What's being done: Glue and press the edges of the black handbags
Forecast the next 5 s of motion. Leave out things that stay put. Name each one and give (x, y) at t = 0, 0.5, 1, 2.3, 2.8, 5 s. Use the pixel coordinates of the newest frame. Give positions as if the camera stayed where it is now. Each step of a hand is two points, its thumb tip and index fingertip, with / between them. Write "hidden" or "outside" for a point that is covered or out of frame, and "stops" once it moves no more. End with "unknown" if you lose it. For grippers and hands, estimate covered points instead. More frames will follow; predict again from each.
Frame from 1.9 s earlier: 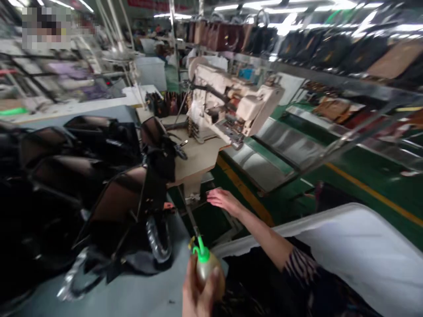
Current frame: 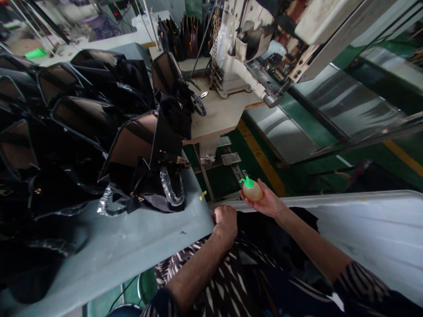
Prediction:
glue squeeze bottle with green nozzle: (251, 189) (231, 179) (229, 180) (232, 177) (229, 185) hidden
left hand: (229, 218)/(231, 216) (221, 224)/(228, 221) (216, 178)/(207, 176) (205, 179)/(209, 182) (204, 185)/(211, 179) unknown
right hand: (256, 181)/(245, 185) (233, 171)/(224, 176) (231, 173)/(220, 178) (236, 174)/(237, 170) (231, 177)/(227, 179) unknown

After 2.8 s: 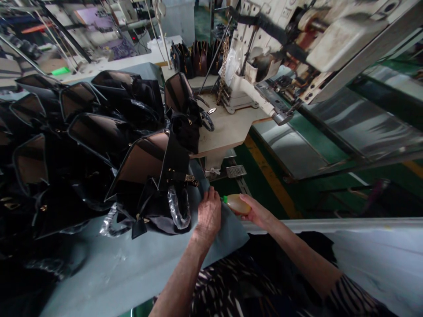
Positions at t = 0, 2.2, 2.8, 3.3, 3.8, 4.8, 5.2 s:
glue squeeze bottle with green nozzle: (237, 204) hidden hidden hidden (237, 191) (243, 199) (244, 197)
blue-gray table cover sheet: (122, 262) hidden hidden hidden (107, 250) (128, 262) (126, 261)

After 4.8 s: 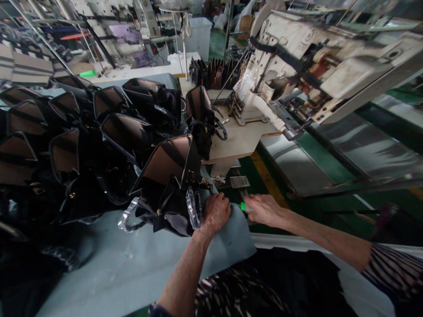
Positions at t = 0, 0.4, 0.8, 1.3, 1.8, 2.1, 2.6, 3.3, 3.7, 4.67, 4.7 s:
glue squeeze bottle with green nozzle: (252, 209) (253, 207) (274, 200) (266, 214) (256, 220) (256, 221) (258, 224) (257, 226) (257, 225) (262, 230) (265, 231)
right hand: (254, 212)/(247, 206) (254, 209)/(248, 204) (271, 203)/(269, 201) (263, 220)/(263, 215) (253, 228)/(253, 222) (252, 230)/(253, 224) (252, 231)/(254, 226) (251, 232)/(252, 227) (251, 232)/(253, 228) (256, 236)/(255, 230) (258, 236)/(256, 231)

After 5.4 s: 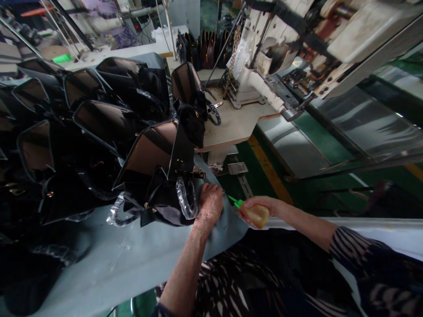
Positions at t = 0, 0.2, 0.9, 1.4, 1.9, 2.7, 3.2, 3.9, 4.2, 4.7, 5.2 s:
glue squeeze bottle with green nozzle: (254, 212) (255, 212) (256, 214) (265, 217) (256, 215) (256, 216) (257, 216) (255, 219) (255, 218) (262, 219) (252, 216)
right hand: (247, 206)/(242, 216) (247, 204)/(243, 217) (248, 205)/(243, 217) (257, 209)/(250, 221) (248, 208)/(243, 219) (248, 208)/(242, 219) (249, 209)/(242, 219) (248, 214)/(241, 218) (249, 216)/(242, 218) (255, 217)/(247, 216) (244, 219)/(243, 215)

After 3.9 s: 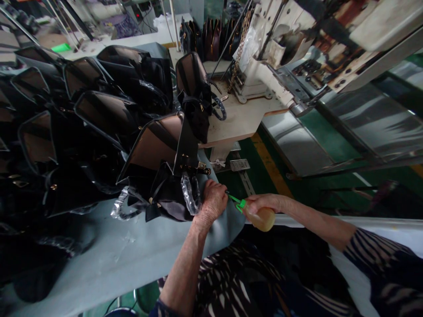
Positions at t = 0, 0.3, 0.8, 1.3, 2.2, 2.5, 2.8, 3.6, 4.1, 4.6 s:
glue squeeze bottle with green nozzle: (259, 216) (259, 215) (266, 216) (256, 213) (257, 213) (273, 215) (274, 213) (277, 209) (256, 205) (257, 205)
right hand: (252, 211)/(245, 214) (253, 213)/(246, 214) (259, 214)/(250, 212) (248, 216)/(246, 212) (248, 218)/(250, 212) (261, 219)/(262, 214) (265, 217)/(266, 212) (268, 211)/(268, 208) (251, 210)/(248, 205) (252, 207)/(247, 202)

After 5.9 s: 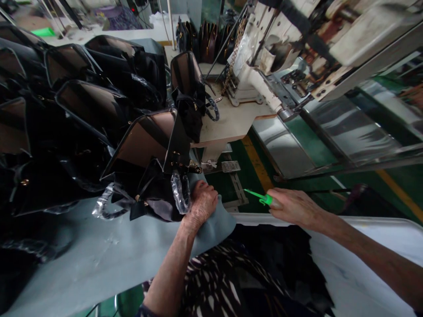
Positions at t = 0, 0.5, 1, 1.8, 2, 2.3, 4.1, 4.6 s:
glue squeeze bottle with green nozzle: (280, 204) (263, 203) (250, 199) (253, 200) (276, 197) (271, 201) hidden hidden
left hand: (218, 196)/(219, 202) (221, 194)/(222, 196) (225, 197)/(224, 194) (219, 195)/(218, 201) (216, 198)/(217, 203) (216, 195)/(221, 186) unknown
right hand: (277, 206)/(273, 204) (259, 204)/(255, 201) (246, 198)/(241, 195) (252, 196)/(247, 194) (271, 194)/(268, 191) (260, 203)/(259, 194) unknown

